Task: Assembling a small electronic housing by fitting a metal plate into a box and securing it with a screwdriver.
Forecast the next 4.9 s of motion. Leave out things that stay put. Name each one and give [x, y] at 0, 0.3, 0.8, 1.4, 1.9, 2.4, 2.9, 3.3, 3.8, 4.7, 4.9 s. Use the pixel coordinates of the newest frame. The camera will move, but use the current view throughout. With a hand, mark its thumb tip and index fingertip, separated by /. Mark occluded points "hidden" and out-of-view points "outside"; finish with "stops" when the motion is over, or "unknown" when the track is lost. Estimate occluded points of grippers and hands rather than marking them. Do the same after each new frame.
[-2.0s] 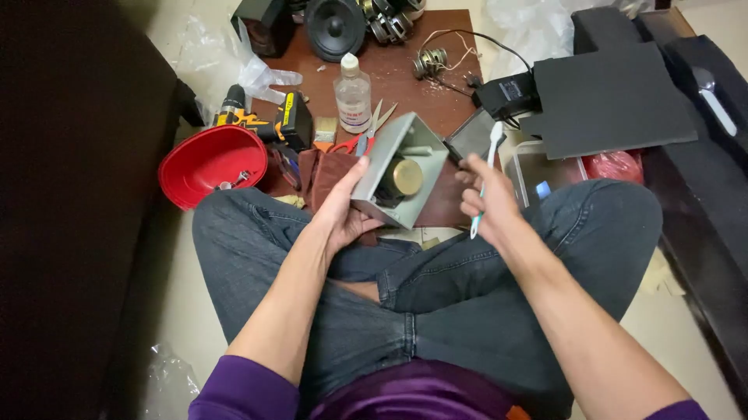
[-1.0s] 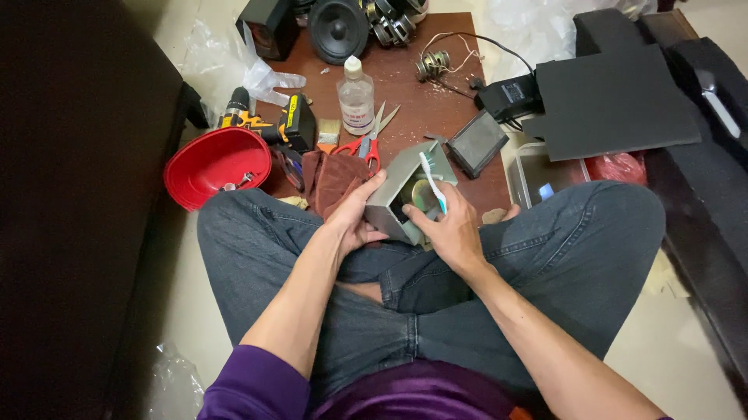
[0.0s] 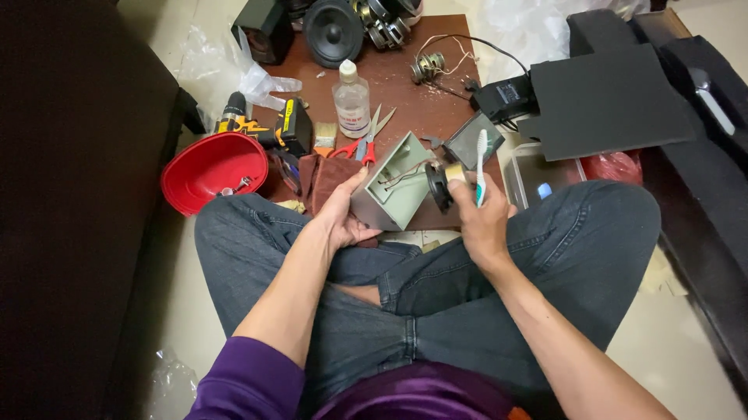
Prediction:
grey speaker housing box: [396, 183] [394, 175] [400, 185] [396, 175] [393, 176] [386, 172] [403, 184] [411, 194] [421, 204] stops
small wired speaker driver with brass magnet: [444, 184] [458, 193] [443, 185] [457, 186] [456, 192] [444, 191] [436, 205] hidden hidden hidden hidden
white and teal toothbrush: [480, 173] [492, 173] [471, 172] [485, 176] [483, 183] [474, 187] [454, 190] [452, 193] [461, 212] stops
left hand: [365, 163]/[377, 191] [358, 159]/[371, 187] [370, 169]/[382, 194] [359, 170]/[371, 186] [355, 171]/[372, 190] [348, 171]/[368, 184] [378, 178]/[367, 154] [396, 196]/[384, 167] [405, 203]/[388, 177] [394, 189]/[384, 192] [393, 189]/[385, 189]
right hand: [449, 182]/[461, 180] [464, 185]/[467, 190] [453, 174]/[453, 188] [462, 178]/[460, 185] [463, 184]/[461, 188] [449, 197]/[454, 189] [431, 217]/[442, 195] [435, 205]/[444, 193] [440, 190]/[450, 213] [453, 182]/[442, 198] [454, 184]/[440, 198]

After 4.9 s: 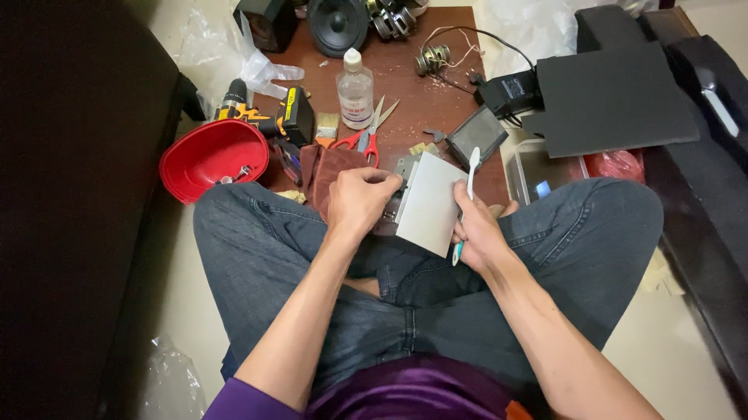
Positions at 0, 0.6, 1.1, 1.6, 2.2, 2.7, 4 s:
grey speaker housing box: [425, 202] [428, 203] [419, 208] [420, 207] [427, 204] [428, 203] [400, 188]
white and teal toothbrush: [466, 203] [469, 205] [463, 209] [463, 209] [463, 207] [464, 204] [448, 162]
left hand: [401, 182]/[392, 182] [401, 183]/[397, 181] [394, 182]/[397, 197] [398, 187]/[394, 201] [400, 181]/[390, 184] [416, 194]/[398, 186] [381, 177]/[377, 187]
right hand: [462, 179]/[447, 193] [463, 182]/[452, 197] [459, 184]/[448, 204] [463, 184]/[454, 211] [459, 180]/[453, 202] [460, 179]/[451, 195] [439, 192]/[460, 182]

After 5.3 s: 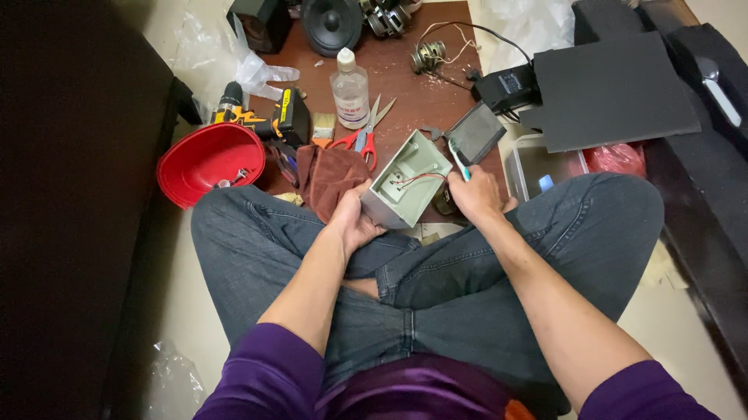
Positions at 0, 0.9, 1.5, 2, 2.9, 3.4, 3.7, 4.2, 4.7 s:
grey speaker housing box: [407, 181] [410, 201] [416, 191] [415, 187] [406, 174] [400, 176] [405, 175] stops
small wired speaker driver with brass magnet: [445, 201] [438, 215] [434, 225] stops
white and teal toothbrush: [462, 167] [458, 162] [464, 231] [465, 231] [459, 212] [451, 191] [456, 190] [459, 185] [451, 162]
left hand: [367, 176]/[381, 189] [377, 180]/[389, 189] [384, 193]/[387, 190] [383, 193]/[385, 193] [347, 172]/[384, 186] [343, 168]/[379, 186] [375, 172]/[368, 196] [379, 188]/[376, 203] [374, 183]/[368, 203]
right hand: [452, 175]/[461, 172] [434, 170]/[453, 164] [429, 200]/[424, 205] [429, 199]/[424, 204] [434, 185]/[437, 199] [438, 171]/[440, 187] [449, 175]/[444, 190] [448, 178]/[451, 191] [453, 178]/[461, 171]

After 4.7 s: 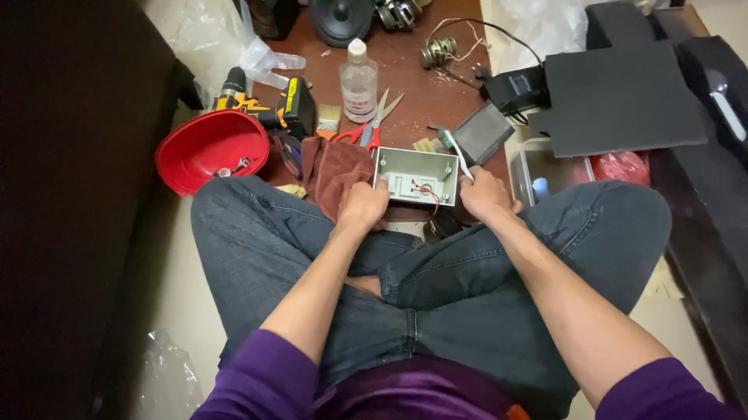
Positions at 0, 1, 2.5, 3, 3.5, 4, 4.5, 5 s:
left hand: [385, 182]/[376, 201] [253, 151]/[252, 152] [272, 142]/[271, 136] [204, 149]/[203, 140] [246, 151]/[243, 156] [243, 145]/[242, 154] [251, 160]/[242, 159] [276, 155]/[275, 159]
right hand: [464, 180]/[470, 173] [458, 182]/[470, 168] [462, 167]/[464, 164] [462, 168]/[463, 165] [463, 169]/[460, 166] [460, 171]/[457, 167] [460, 168]/[457, 166] [447, 184]/[455, 178]

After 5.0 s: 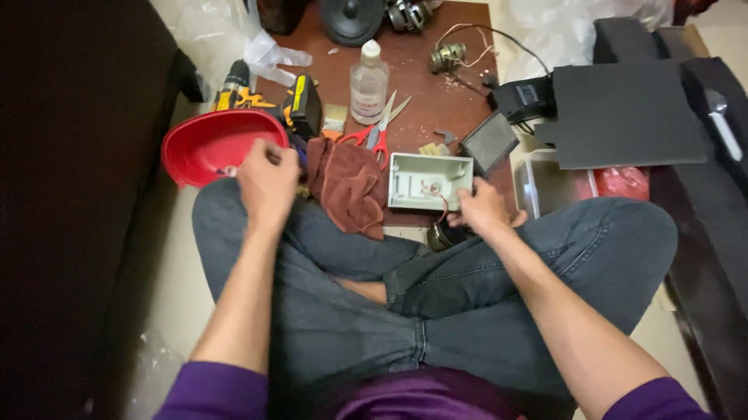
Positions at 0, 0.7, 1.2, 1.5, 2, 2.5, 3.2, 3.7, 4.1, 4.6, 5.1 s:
grey speaker housing box: [430, 183] [445, 188] stops
brown cloth: [346, 184] [346, 184] [346, 184] [354, 177] [345, 134] [346, 144] stops
yellow and red handled screwdriver: hidden hidden hidden hidden [374, 209] [384, 194] [414, 260] [415, 262] [415, 262] [414, 262] [410, 267]
small screw: hidden hidden [413, 229] [426, 223] [429, 220] [469, 198] [463, 197] [464, 202] [465, 201] [463, 204] [456, 208]
left hand: [285, 154]/[283, 159] [399, 232]/[400, 231] [411, 230]/[411, 232] [371, 216]/[336, 176] [334, 124]/[301, 137] [384, 202]/[367, 204] [417, 269]/[419, 241] [418, 271]/[417, 244] [417, 273]/[416, 246] [415, 274]/[417, 249] [411, 275]/[413, 252]
right hand: [457, 195]/[464, 188] [431, 230]/[422, 219] [421, 238]/[419, 229] [425, 230]/[427, 224] [431, 225]/[431, 221] [469, 205]/[469, 194] [471, 203]/[463, 191] [467, 203]/[464, 195] [470, 202]/[467, 195] [465, 203]/[461, 196] [458, 207]/[453, 201]

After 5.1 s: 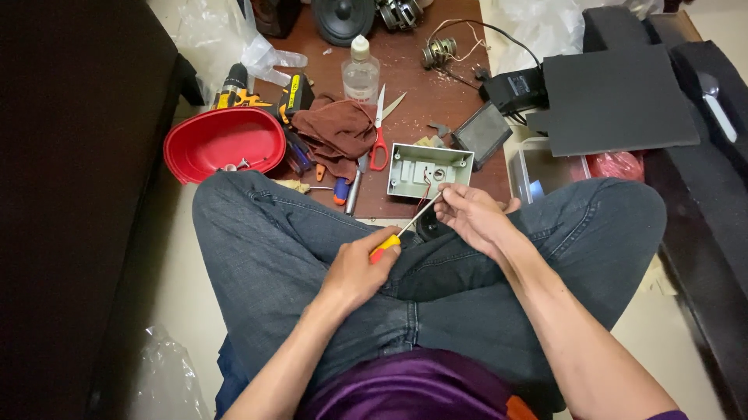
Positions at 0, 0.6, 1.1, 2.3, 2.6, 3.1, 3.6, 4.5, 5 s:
grey speaker housing box: [430, 171] [430, 171] [430, 171] [422, 191] [420, 191] [416, 195] [416, 196] [421, 164] [436, 156]
yellow and red handled screwdriver: [393, 240] [393, 242] [393, 237] [390, 232] [392, 230] [394, 232] [392, 236] [361, 223] [365, 225]
left hand: [396, 252]/[399, 232] [397, 253]/[405, 231] [396, 246]/[404, 227] [398, 241]/[397, 226] [400, 238]/[400, 224] [398, 237]/[398, 223] [398, 240]/[399, 228] [368, 230]/[365, 218] [372, 230]/[368, 220]
right hand: [444, 190]/[439, 185] [444, 195]/[437, 192] [448, 183]/[438, 188] [412, 163]/[422, 164] [422, 160]/[429, 166] [405, 168]/[419, 174] [413, 168]/[425, 180] [410, 181]/[446, 144] [418, 171]/[463, 143]

